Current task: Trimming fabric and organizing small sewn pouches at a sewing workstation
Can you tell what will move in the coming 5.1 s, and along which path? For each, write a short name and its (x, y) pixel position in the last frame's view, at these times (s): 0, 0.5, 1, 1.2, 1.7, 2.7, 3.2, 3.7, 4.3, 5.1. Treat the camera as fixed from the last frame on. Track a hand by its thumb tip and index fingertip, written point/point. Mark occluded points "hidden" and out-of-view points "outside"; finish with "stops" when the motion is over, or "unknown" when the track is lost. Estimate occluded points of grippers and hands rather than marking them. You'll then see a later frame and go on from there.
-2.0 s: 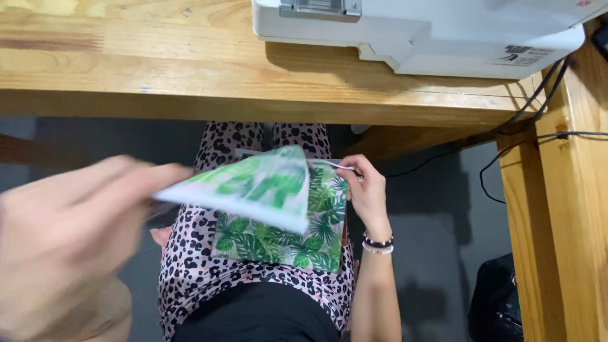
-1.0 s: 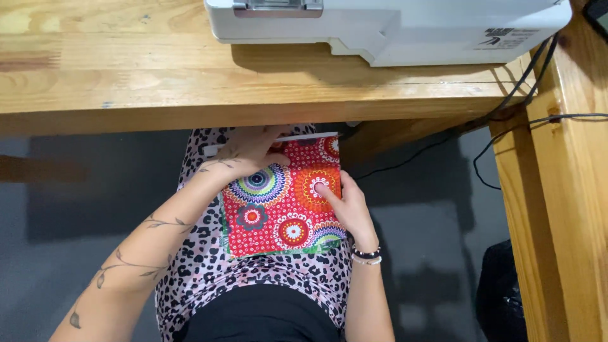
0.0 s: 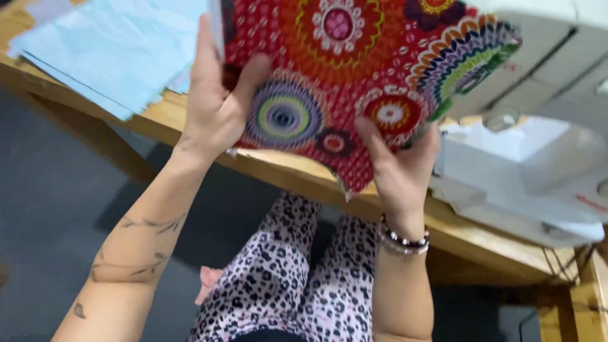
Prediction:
red mandala and leaf print pouch: (342, 81) (316, 66) (275, 103) outside outside outside hidden hidden hidden hidden
stack of patterned fabric pouches: (344, 87) (316, 74) (282, 128) (314, 65) (333, 3) (322, 41) (281, 118) (289, 111) (289, 112) (297, 117)
pink mandala print pouch: hidden hidden hidden (307, 80) (334, 9) (316, 47) (287, 109) (293, 103) (291, 104) (291, 114)
left hand: (264, 60)/(251, 16) (275, 28)/outside (225, 68)/(265, 69) (216, 60)/(243, 54) (260, 14)/(252, 8) (271, 51)/(269, 26) (265, 95)/(249, 76) (275, 91)/(267, 80) (267, 81)/(267, 72) (275, 89)/(256, 75)
right hand: (360, 120)/(387, 100) (364, 73)/(396, 45) (341, 83)/(340, 78) (353, 45)/(354, 47) (346, 28)/(372, 3) (342, 39)/(368, 24) (323, 121)/(342, 87) (285, 161)/(287, 140) (302, 162)/(302, 151) (328, 149)/(335, 135)

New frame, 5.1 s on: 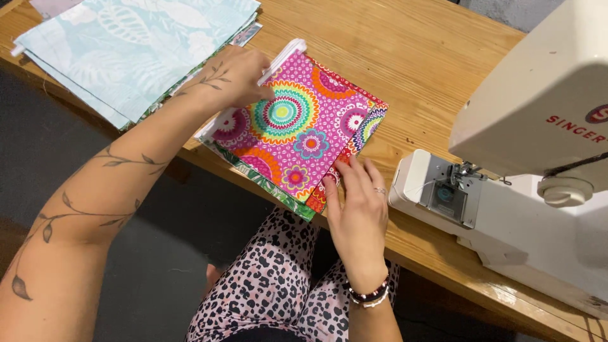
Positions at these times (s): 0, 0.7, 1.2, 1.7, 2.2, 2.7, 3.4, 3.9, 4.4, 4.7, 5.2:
stack of patterned fabric pouches: (296, 135) (295, 149) (292, 159) (283, 156) (272, 177) (274, 167) (271, 175) (280, 173) (266, 177) (282, 181) outside
pink mandala print pouch: (293, 125) (309, 62) (297, 79) (297, 80) (296, 112) (295, 97) (285, 127) (270, 161) (264, 174) (279, 184) outside
left hand: (276, 95)/(251, 81) (272, 39)/(274, 48) (264, 46)/(271, 52) (264, 46)/(272, 54) (271, 80)/(274, 88) (270, 68)/(272, 77) (267, 98)/(269, 100) (264, 133)/(280, 125) (258, 149)/(276, 132) (267, 166)/(282, 119) (353, 324)/(359, 309)
right hand: (327, 181)/(337, 162) (308, 210)/(313, 186) (315, 205)/(316, 190) (310, 192)/(305, 178) (275, 213)/(277, 209) (266, 214)/(261, 204) (248, 237)/(257, 238) (302, 238)/(312, 257) (327, 222)/(304, 227) (298, 224)/(335, 195) outside

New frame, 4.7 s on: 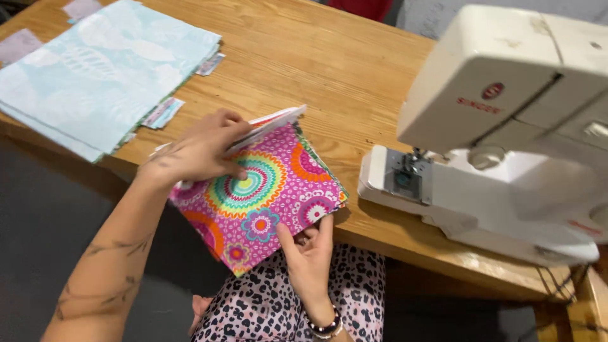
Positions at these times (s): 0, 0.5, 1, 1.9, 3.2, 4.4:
stack of patterned fabric pouches: (261, 192) (406, 321) outside outside hidden hidden
pink mandala print pouch: (258, 195) outside outside outside hidden hidden
left hand: (245, 179)/(254, 135) (345, 316)/(349, 302) outside outside outside/(502, 326) outside/(506, 317)
right hand: (281, 228)/(311, 197) outside outside outside outside outside

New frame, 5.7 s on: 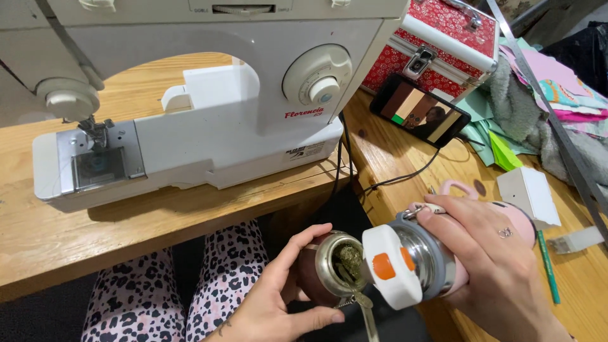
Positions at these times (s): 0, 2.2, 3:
brown mate cup with metal straw: (331, 269) (346, 257) (338, 310)
pink thermos with white flip lid: (456, 249) (496, 235) (551, 193)
left hand: (342, 316)/(332, 228) (353, 305)/(344, 219) (326, 317)/(341, 282)
right hand: (439, 246)/(422, 215) (517, 199)/(470, 194) (557, 176)/(576, 166)

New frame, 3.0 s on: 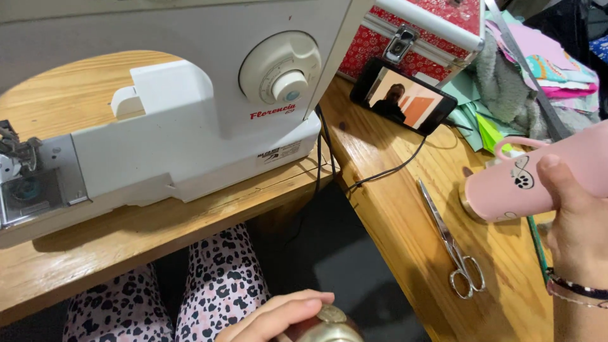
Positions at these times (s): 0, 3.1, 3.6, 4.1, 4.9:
brown mate cup with metal straw: (323, 332) (276, 336) (265, 320) outside (292, 341)
pink thermos with white flip lid: (541, 178) hidden hidden (341, 273) (337, 277)
left hand: (310, 341)/(326, 300) outside/(274, 311) outside/(266, 269) outside/(277, 318) outside/(297, 328)

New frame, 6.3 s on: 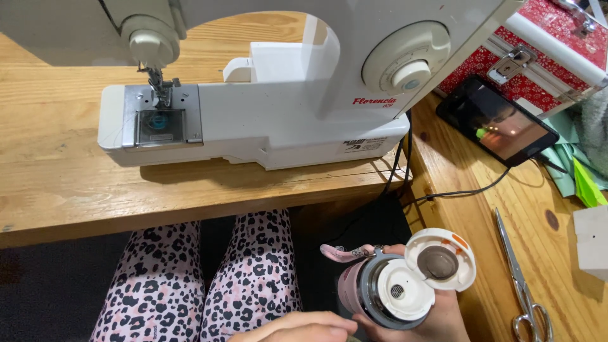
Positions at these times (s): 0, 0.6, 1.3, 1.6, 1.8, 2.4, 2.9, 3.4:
brown mate cup with metal straw: hidden (307, 339) outside outside (305, 341) (304, 339) stops
pink thermos with white flip lid: (384, 288) (412, 298) (428, 312) (436, 313) (434, 304) (443, 300) (444, 295) (442, 308)
left hand: outside/(348, 334) outside/(311, 274) outside/(311, 290) outside/(314, 284) stops
right hand: (360, 322)/(385, 253) (400, 269)/(391, 234) (423, 318)/(396, 280) (425, 320)/(396, 280) (423, 311)/(394, 276) (424, 303)/(395, 272) (427, 299)/(399, 270) (427, 306)/(407, 269)

